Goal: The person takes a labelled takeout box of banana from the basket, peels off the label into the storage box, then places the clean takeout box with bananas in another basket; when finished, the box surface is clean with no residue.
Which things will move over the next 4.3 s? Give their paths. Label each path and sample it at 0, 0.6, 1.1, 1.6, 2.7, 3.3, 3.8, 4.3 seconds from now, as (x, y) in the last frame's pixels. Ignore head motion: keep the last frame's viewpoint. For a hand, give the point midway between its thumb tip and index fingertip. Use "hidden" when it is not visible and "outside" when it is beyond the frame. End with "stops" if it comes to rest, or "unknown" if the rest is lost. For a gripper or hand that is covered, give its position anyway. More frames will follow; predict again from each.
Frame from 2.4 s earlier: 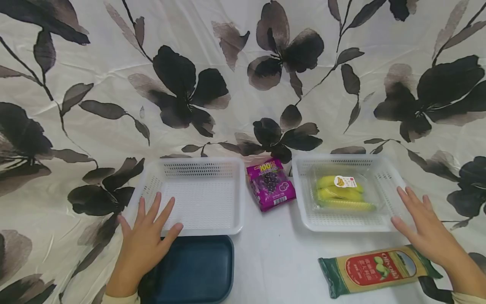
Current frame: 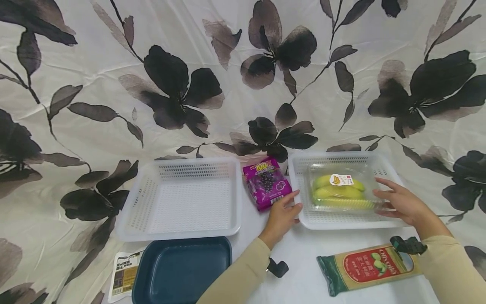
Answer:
clear plastic box of bananas: (341, 187) (348, 185) (343, 197) (343, 225) (313, 268) (294, 269) (284, 267) (283, 266)
white banana sticker label: (342, 180) (349, 177) (346, 187) (347, 214) (313, 264) (292, 265) (283, 262) (282, 261)
right hand: (366, 183) (374, 184) (375, 195) (377, 216) (343, 250) (321, 253) (311, 252) (309, 251)

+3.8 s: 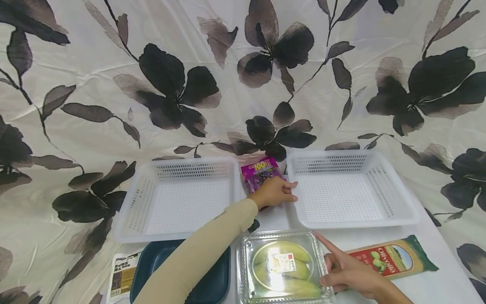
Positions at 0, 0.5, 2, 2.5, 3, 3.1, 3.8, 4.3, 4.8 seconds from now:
left hand: (289, 190) (290, 190) (250, 237) (252, 242) (252, 248) stops
right hand: (310, 251) (308, 251) (269, 248) (263, 250) (265, 251) stops

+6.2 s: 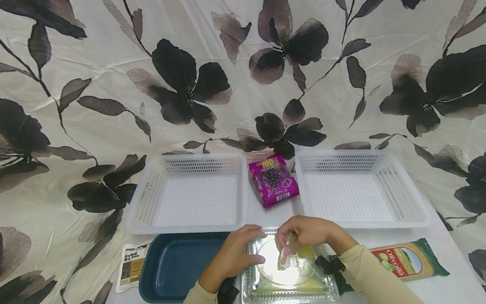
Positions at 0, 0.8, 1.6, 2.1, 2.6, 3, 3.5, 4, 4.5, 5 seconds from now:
white banana sticker label: (288, 258) (288, 253) (279, 249) (237, 240) (207, 252) (195, 259) (182, 270) (181, 274) (185, 274) (187, 274)
left hand: (258, 245) (259, 245) (239, 239) (173, 231) (145, 240) (150, 241) (151, 244) stops
right hand: (277, 249) (276, 244) (268, 241) (230, 233) (203, 247) (188, 255) (177, 266) (176, 269) (180, 269) (181, 269)

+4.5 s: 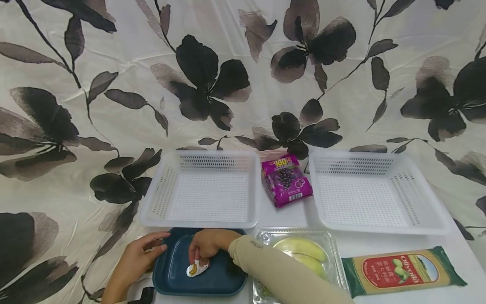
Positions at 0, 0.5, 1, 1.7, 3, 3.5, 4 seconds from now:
white banana sticker label: (197, 268) (199, 268) (199, 269) (200, 270) (206, 272) stops
left hand: (164, 238) (164, 238) (164, 238) (164, 238) (201, 233) (248, 241) (259, 245)
right hand: (192, 263) (193, 263) (191, 265) (195, 271) (254, 240) (311, 237) (328, 247)

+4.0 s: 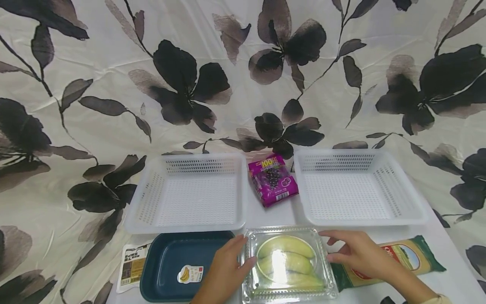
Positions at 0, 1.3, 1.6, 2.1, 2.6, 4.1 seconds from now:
clear plastic box of bananas: (288, 263) (285, 268) (275, 257) (239, 220) (207, 195) (192, 194)
left hand: (246, 245) (239, 248) (227, 236) (192, 203) (160, 180) (157, 181)
right hand: (313, 244) (313, 244) (305, 231) (267, 198) (232, 177) (211, 180)

